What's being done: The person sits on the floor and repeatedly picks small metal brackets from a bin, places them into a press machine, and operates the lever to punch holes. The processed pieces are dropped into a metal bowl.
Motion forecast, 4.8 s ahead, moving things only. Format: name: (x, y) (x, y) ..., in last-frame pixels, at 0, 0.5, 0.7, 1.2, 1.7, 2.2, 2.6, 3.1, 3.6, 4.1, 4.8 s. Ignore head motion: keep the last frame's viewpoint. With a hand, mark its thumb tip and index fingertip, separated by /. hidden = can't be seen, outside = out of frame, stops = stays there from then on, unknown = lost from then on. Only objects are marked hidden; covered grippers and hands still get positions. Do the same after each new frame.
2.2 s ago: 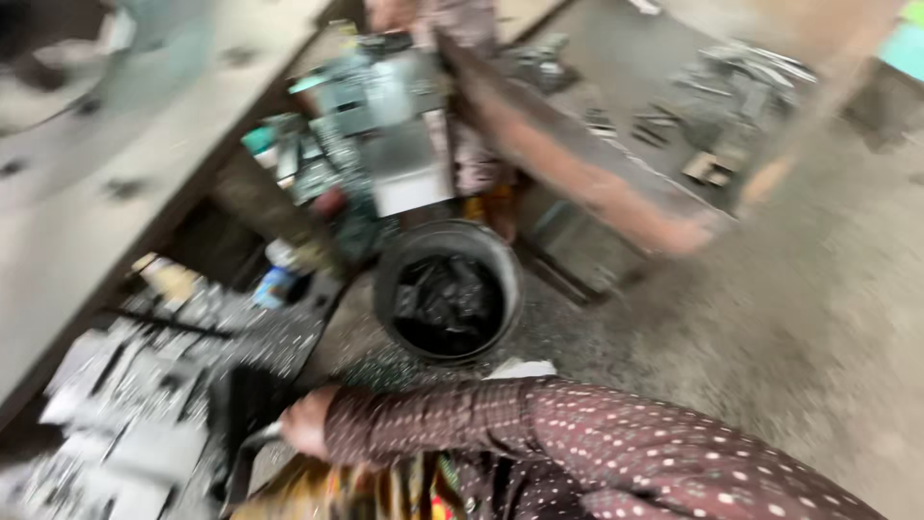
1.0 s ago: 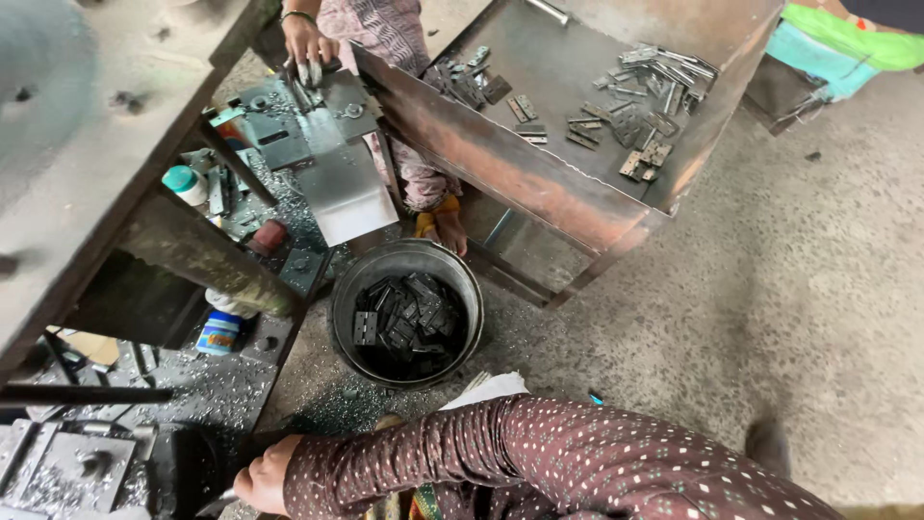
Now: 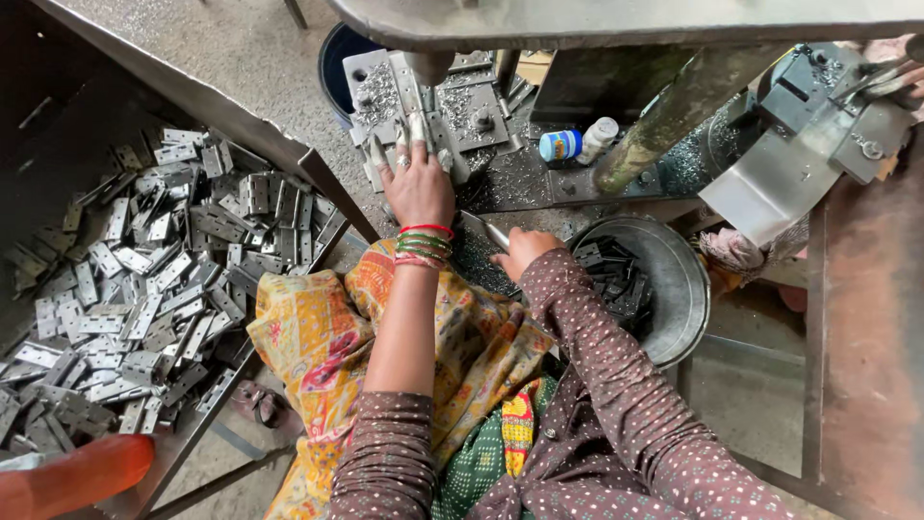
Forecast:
metal press lever handle: (495, 235) (503, 250) (502, 261) (500, 261) (499, 261) (496, 241) (496, 242) (499, 242) (504, 263) (501, 262) (504, 250)
small steel hinge bracket: (409, 98) (407, 82) (407, 87) (406, 85) (405, 85) (439, 159) (431, 145) (428, 144) (420, 121) (418, 112) (414, 95)
left hand: (431, 164)/(429, 161) (431, 155)/(432, 153) (430, 142)/(427, 139) (429, 152)/(427, 150) (422, 139)/(424, 144) (443, 199)/(437, 176) (426, 147)/(420, 142) (447, 187)/(441, 183) (434, 160)/(428, 151) (435, 161)/(432, 160) (428, 149)/(429, 154)
right hand: (495, 259)/(519, 249) (502, 274)/(523, 262) (500, 278)/(515, 272) (501, 279)/(511, 271) (498, 281)/(514, 275) (492, 260)/(511, 248) (489, 256)/(506, 245) (494, 257)/(512, 242) (499, 273)/(515, 261) (499, 279)/(513, 264) (500, 276)/(521, 264)

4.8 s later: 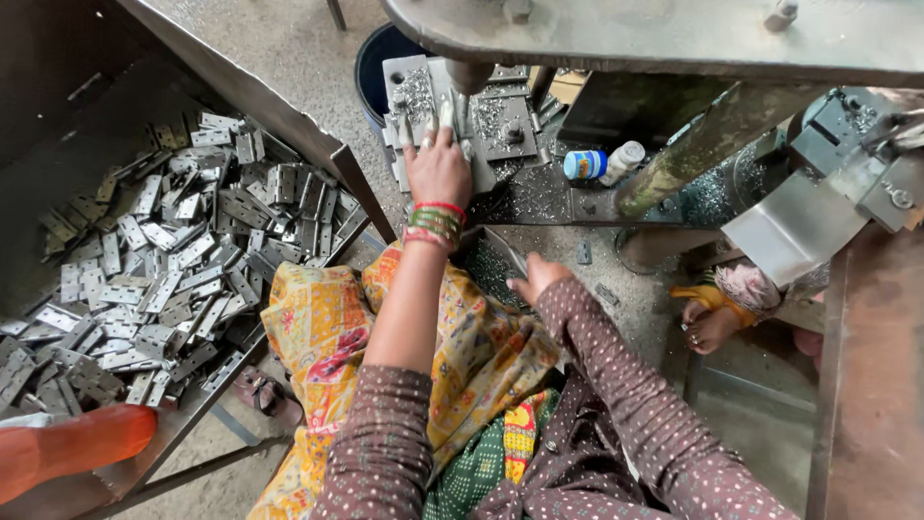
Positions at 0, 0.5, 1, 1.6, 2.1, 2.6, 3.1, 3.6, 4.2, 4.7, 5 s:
metal press lever handle: (518, 261) (527, 268) (553, 256) (496, 257) (499, 259) (502, 261) (494, 249) (509, 255) (516, 257) (517, 261) (515, 276)
small steel hinge bracket: hidden hidden hidden (243, 229) (490, 242) (507, 227) (443, 177) (457, 160) (448, 110) (445, 95) (448, 113)
left hand: (455, 153)/(455, 159) (455, 163)/(455, 159) (278, 259)/(251, 240) (262, 240)/(248, 224) (478, 258)/(481, 236) (491, 282)/(514, 236) (426, 220)/(434, 207) (467, 199)/(461, 180) (454, 160)/(452, 160) (455, 145)/(454, 147) (455, 160)/(454, 159)
right hand: (512, 287)/(534, 278) (517, 289)/(537, 274) (545, 280)/(569, 263) (483, 279)/(504, 251) (476, 275)/(478, 258) (490, 250)/(486, 250) (496, 273)/(494, 260) (498, 283)/(525, 261) (508, 282)/(529, 271) (510, 285)/(530, 278) (507, 294)/(525, 284)

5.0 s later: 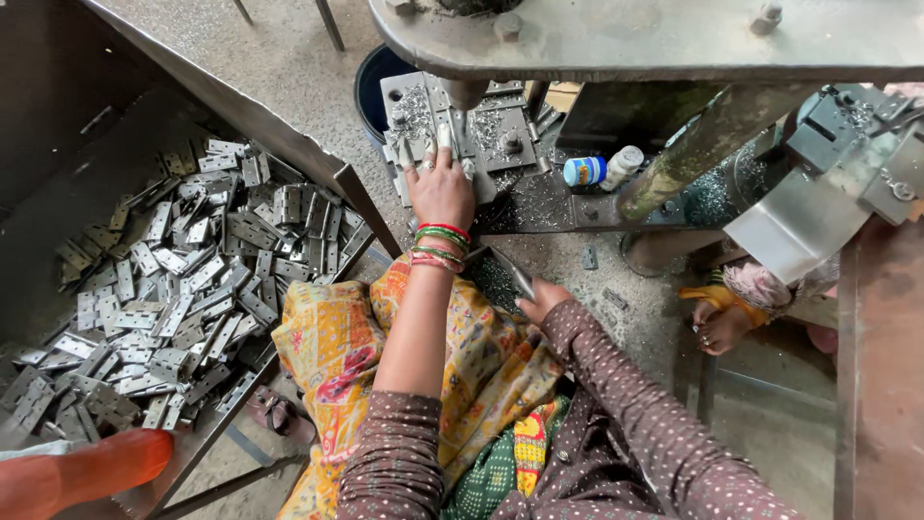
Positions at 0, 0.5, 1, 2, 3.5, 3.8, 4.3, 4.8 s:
metal press lever handle: (523, 282) (523, 284) (519, 264) (521, 260) (523, 277) (524, 285) (551, 251) (563, 250)
small steel hinge bracket: (449, 124) (445, 106) (463, 167) (449, 147) (448, 126) (443, 103) hidden hidden
left hand: (457, 170)/(456, 169) (450, 149)/(450, 153) (468, 199)/(466, 185) (466, 174)/(456, 173) (459, 168)/(458, 169) (458, 152)/(457, 154) (298, 239)/(285, 236) (260, 271)/(262, 275)
right hand: (516, 300)/(533, 289) (520, 303)/(535, 297) (513, 287)/(538, 277) (516, 283)/(540, 271) (517, 298)/(535, 291) (517, 295)/(532, 289) (541, 275)/(568, 273) (553, 272)/(578, 271)

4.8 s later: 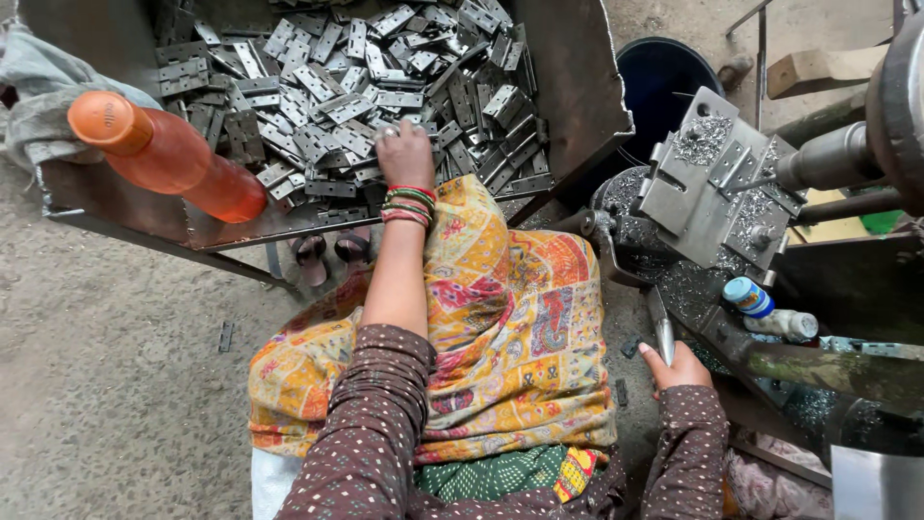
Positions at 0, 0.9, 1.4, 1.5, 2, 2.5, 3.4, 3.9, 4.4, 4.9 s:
metal press lever handle: (664, 337) (644, 331) (629, 321) (634, 317) (604, 334) (603, 335) (629, 320) (626, 318) (626, 322) (608, 330)
small steel hinge bracket: hidden (526, 109) (674, 208) (682, 209) (690, 182) (705, 151) (685, 218) (689, 193) (679, 196) (689, 179)
left hand: (422, 131)/(418, 135) (514, 136)/(538, 113) (652, 253)/(670, 225) (655, 253)/(660, 233) (666, 225)/(662, 219) (672, 205)/(664, 205) (652, 252)/(651, 243) (688, 219)/(695, 210) (667, 226)/(660, 216) (665, 215)/(659, 214)
right hand: (644, 347)/(660, 363) (622, 337)/(644, 346) (606, 333)/(634, 340) (608, 330)/(637, 338) (592, 340)/(612, 342) (588, 342)/(601, 342) (609, 332)/(633, 341) (608, 330)/(629, 338) (605, 329)/(631, 341) (592, 336)/(612, 339)

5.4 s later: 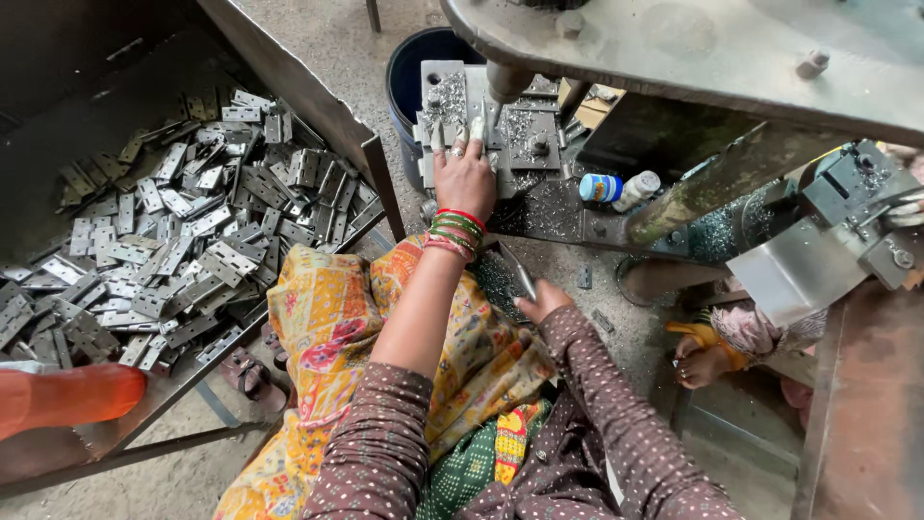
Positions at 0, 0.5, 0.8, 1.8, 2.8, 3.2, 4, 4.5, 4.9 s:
metal press lever handle: (525, 282) (528, 285) (551, 261) (539, 270) (527, 266) (529, 267) hidden hidden hidden
small steel hinge bracket: hidden hidden hidden (376, 122) (442, 134) (463, 168) (523, 256) (515, 256) (510, 256)
left hand: (482, 163)/(482, 165) (483, 164)/(482, 171) (295, 205)/(284, 192) (367, 145)/(344, 122) (464, 183)/(463, 162) (461, 200)/(475, 168) (502, 266)/(511, 237) (500, 256)/(501, 227) (484, 258)/(499, 234)
right hand: (514, 298)/(533, 291) (520, 298)/(541, 294) (540, 280)/(565, 280) (527, 287)/(552, 282) (518, 286)/(544, 281) (519, 287)/(544, 279) (536, 275)/(539, 255) (547, 281)/(546, 266) (522, 271)/(531, 253)

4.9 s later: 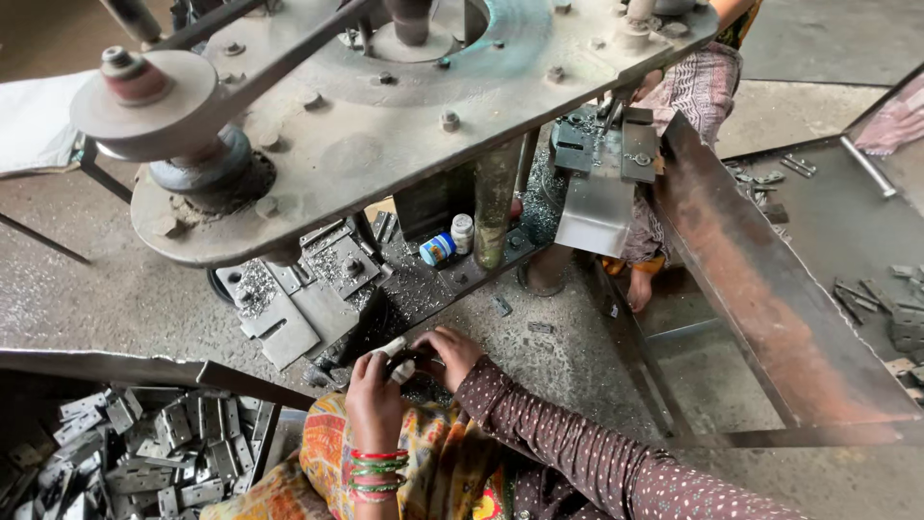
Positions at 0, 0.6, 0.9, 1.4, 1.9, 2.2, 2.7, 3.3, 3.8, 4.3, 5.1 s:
metal press lever handle: hidden (406, 358) (410, 356) (437, 349) (447, 363) (435, 346) (437, 349) (431, 347) (432, 350) (435, 348) (450, 366)
small steel hinge bracket: (406, 357) (316, 317) (309, 298) (313, 288) (308, 278) (294, 264) (288, 259) (338, 299) (312, 300) (321, 289) (303, 269)
left hand: (384, 377)/(380, 349) (338, 340)/(324, 327) (337, 329)/(332, 324) (339, 311)/(339, 312) (333, 305)/(334, 304) (330, 297)/(332, 299) (322, 297)/(328, 300) (360, 326)/(352, 317) (326, 303)/(316, 294) (346, 311)/(340, 309) (332, 298)/(334, 300)
right hand: (427, 358)/(422, 339) (419, 372)/(426, 343) (430, 384)/(443, 359) (441, 376)/(457, 350) (447, 378)/(459, 363) (443, 370)/(462, 355) (446, 370)/(463, 354) (435, 371)/(455, 348) (432, 372)/(452, 351) (435, 369)/(456, 346) (452, 379)/(466, 367)

